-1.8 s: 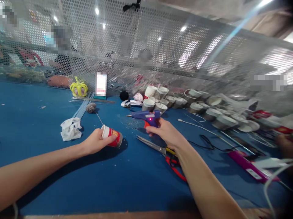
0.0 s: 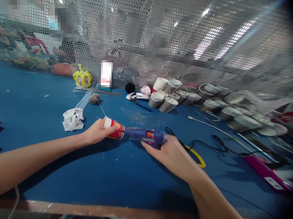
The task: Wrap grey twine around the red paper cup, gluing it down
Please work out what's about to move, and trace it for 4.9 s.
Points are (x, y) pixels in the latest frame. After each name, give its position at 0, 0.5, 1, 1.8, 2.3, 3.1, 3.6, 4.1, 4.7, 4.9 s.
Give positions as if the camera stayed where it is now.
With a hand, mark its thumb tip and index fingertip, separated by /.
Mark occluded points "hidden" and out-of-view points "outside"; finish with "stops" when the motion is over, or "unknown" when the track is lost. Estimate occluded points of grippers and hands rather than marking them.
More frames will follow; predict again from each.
red paper cup: (114, 128) (115, 130) (115, 131) (115, 130) (114, 129) (115, 129) (118, 133) (122, 146) (120, 142) (120, 144)
blue hot glue gun: (147, 136) (148, 133) (150, 133) (150, 134) (148, 136) (152, 130) (148, 117) (151, 122) stops
ball of grey twine: (95, 99) (95, 99) (95, 99) (95, 99) (95, 99) (95, 99) (95, 99) (95, 99) (90, 103) (89, 104)
left hand: (120, 127)/(121, 133) (120, 130)/(119, 135) (120, 132)/(119, 138) (120, 131)/(120, 136) (121, 129)/(120, 134) (120, 129)/(118, 136) (121, 137)/(120, 142) (123, 156)/(116, 164) (124, 142)/(119, 151) (125, 144)/(119, 153)
right hand: (144, 141)/(151, 148) (145, 140)/(154, 148) (145, 139)/(160, 152) (145, 141)/(158, 153) (145, 142)/(157, 151) (147, 137)/(156, 147) (149, 119)/(153, 126) (117, 122)/(113, 136) (144, 118)/(140, 117) (142, 119)/(139, 118)

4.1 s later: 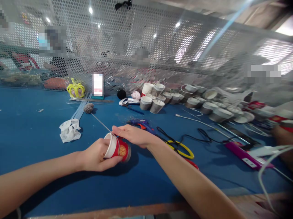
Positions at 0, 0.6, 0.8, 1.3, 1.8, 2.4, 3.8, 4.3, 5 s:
red paper cup: (118, 148) (116, 145) (116, 146) (117, 149) (117, 148) (114, 144) (114, 128) (117, 125) (117, 125)
ball of grey twine: (89, 108) (85, 113) stops
left hand: (120, 158)/(115, 166) (120, 144)/(116, 154) (120, 146)/(116, 155) (120, 153)/(113, 159) (120, 150)/(116, 157) (118, 138)/(116, 146) (104, 115)/(104, 125) (114, 141)/(125, 139) (116, 159)/(128, 161)
right hand: (111, 127)/(109, 140) (134, 121)/(131, 120) (133, 121)/(130, 122) (128, 126)/(126, 127) (122, 131)/(120, 133) (117, 139)/(113, 137) (122, 132)/(126, 135) (125, 131)/(125, 138) (127, 154)/(126, 158)

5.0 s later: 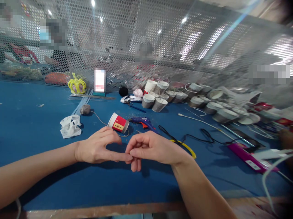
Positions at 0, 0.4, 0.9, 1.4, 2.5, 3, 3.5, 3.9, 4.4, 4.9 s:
red paper cup: (119, 123) (119, 123) (119, 123) (119, 123) (119, 123) (119, 123) (119, 123) (119, 123) (119, 123) (114, 129)
left hand: (117, 157)/(130, 159) (122, 161)/(132, 165) (120, 156)/(131, 159) (118, 153)/(130, 155) (113, 139)/(131, 142) (117, 145)/(135, 153) (118, 151)/(135, 163) (119, 149)/(129, 145) (115, 122)/(117, 118) (118, 130)/(120, 133)
right hand: (129, 152)/(128, 156) (128, 157)/(128, 161) (128, 154)/(129, 155) (127, 152)/(129, 153) (133, 142)/(131, 139) (133, 146)/(128, 149) (132, 153)/(129, 157) (133, 145)/(131, 146) (128, 129)/(125, 128) (125, 139)/(128, 138)

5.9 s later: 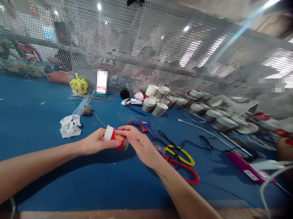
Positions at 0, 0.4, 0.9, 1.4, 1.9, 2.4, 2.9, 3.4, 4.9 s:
left hand: (121, 142)/(123, 145) (120, 136)/(113, 147) (118, 130)/(121, 133) (119, 132)/(120, 137) (119, 134)/(120, 139) (119, 136)/(121, 142) (120, 136)/(123, 140) (119, 133)/(124, 137) (117, 128)/(121, 131)
right hand: (128, 131)/(116, 133) (127, 129)/(125, 135) (122, 137)/(125, 136) (123, 139)/(124, 139) (123, 138)/(125, 139) (124, 136)/(126, 138) (124, 133)/(127, 138) (126, 130)/(126, 136) (123, 136)/(123, 137)

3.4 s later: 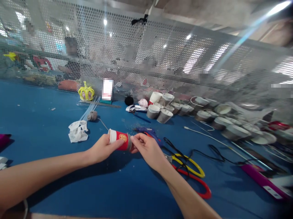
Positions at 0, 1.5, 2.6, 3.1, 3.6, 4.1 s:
left hand: (125, 139)/(129, 143) (123, 134)/(126, 137) (124, 136)/(126, 140) (124, 143)/(127, 145) (124, 138)/(125, 141) (126, 146)/(128, 148)
right hand: (131, 137)/(131, 142) (129, 142)/(129, 143) (129, 143)/(130, 144) (130, 139)/(133, 143) (132, 136)/(131, 141) (132, 134)/(124, 138)

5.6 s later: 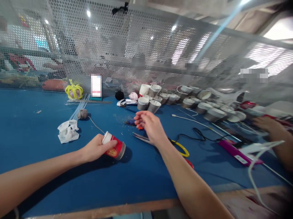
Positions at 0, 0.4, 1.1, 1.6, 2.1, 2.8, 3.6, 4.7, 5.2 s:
red paper cup: (114, 147) (110, 139) (109, 134) stops
blue hot glue gun: (133, 123) (139, 124) (136, 123) (133, 132) (131, 136) (132, 133) stops
left hand: (118, 141)/(112, 151) (115, 134)/(113, 143) (113, 131)/(106, 141) (112, 129)/(110, 137) (111, 128)/(111, 136) (112, 130)/(111, 138) (112, 133)/(105, 143) (112, 132)/(110, 142) (112, 132)/(113, 141)
right hand: (141, 115)/(136, 115) (141, 121)/(142, 120) (134, 131)/(135, 133) (132, 139)/(137, 145) (132, 143)/(140, 151) (133, 141)/(136, 146) (134, 140)/(136, 145) (134, 142)/(137, 147) (135, 142)/(137, 147)

